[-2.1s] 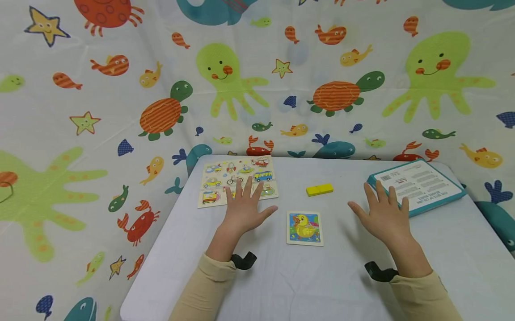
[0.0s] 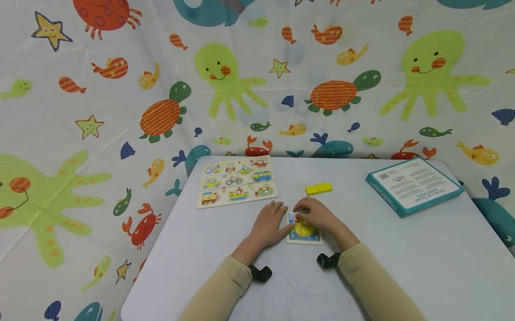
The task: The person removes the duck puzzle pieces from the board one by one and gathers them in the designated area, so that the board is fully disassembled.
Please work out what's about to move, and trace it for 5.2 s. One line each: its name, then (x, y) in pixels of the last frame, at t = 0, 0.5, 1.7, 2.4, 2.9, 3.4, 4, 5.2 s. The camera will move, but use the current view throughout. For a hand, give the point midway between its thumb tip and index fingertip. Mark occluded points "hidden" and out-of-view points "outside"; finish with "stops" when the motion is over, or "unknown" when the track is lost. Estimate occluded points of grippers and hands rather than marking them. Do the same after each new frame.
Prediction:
blue jigsaw piece with orange beak: (294, 217) (294, 216) (332, 210) (337, 213) stops
right hand: (291, 215) (291, 215) (332, 207) (336, 209) (336, 208) (329, 206) (302, 210) (295, 217)

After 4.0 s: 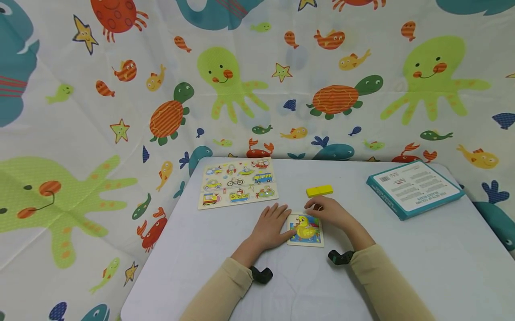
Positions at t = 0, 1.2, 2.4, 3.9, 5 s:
duck head jigsaw piece: (304, 220) (303, 220) (303, 217) (353, 212) (352, 213)
right hand: (302, 211) (296, 218) (297, 214) (348, 208) (347, 210)

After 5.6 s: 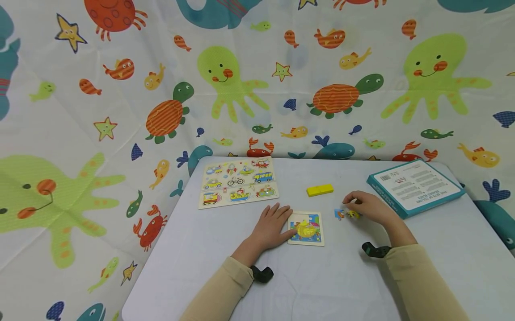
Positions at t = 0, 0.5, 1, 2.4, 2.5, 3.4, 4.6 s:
right hand: (342, 206) (326, 208) (311, 214) (308, 221) (308, 221) (307, 222) (306, 216)

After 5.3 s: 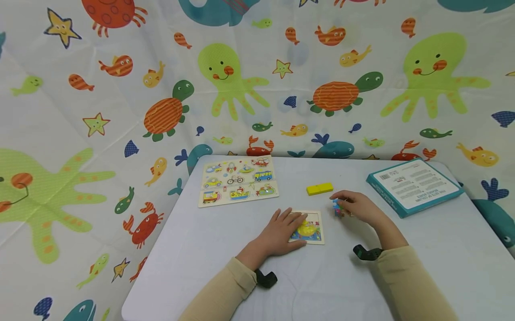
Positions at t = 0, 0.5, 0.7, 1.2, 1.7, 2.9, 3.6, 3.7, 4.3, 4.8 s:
blue and pink corner jigsaw piece: (336, 205) (360, 206) (366, 209) (369, 212) stops
left hand: (303, 230) (297, 224) (294, 225) (292, 225) unknown
right hand: (331, 201) (357, 202) (363, 203) (365, 209) (365, 210) (323, 206) (294, 217) (293, 219) (293, 223) (294, 223)

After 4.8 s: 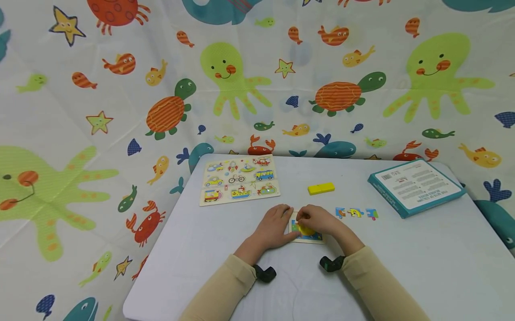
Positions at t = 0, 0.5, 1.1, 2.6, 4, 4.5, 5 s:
blue, green and yellow edge jigsaw piece: (296, 226) (297, 225) (297, 223) (341, 220) (342, 223) (342, 224) hidden
right hand: (295, 223) (295, 221) (297, 218) (339, 215) (341, 220) (336, 216) (318, 214)

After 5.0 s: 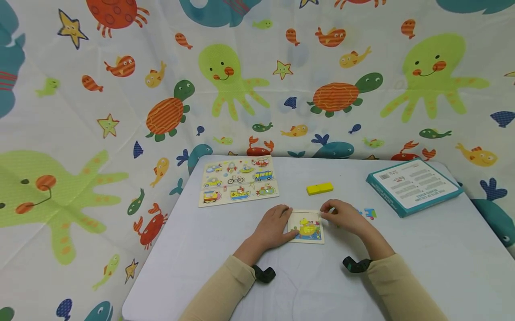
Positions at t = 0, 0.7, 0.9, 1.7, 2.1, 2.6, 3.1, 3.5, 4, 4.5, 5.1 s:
yellow duck body jigsaw piece: (306, 226) (306, 226) (306, 226) (306, 226) (306, 227) (306, 225) (306, 225) (308, 223) (324, 218) (347, 220) (358, 227)
right hand: (317, 214) (299, 219) (299, 220) (300, 223) (300, 222) (300, 220) (301, 220) (303, 217) (321, 211) (344, 212) (354, 219)

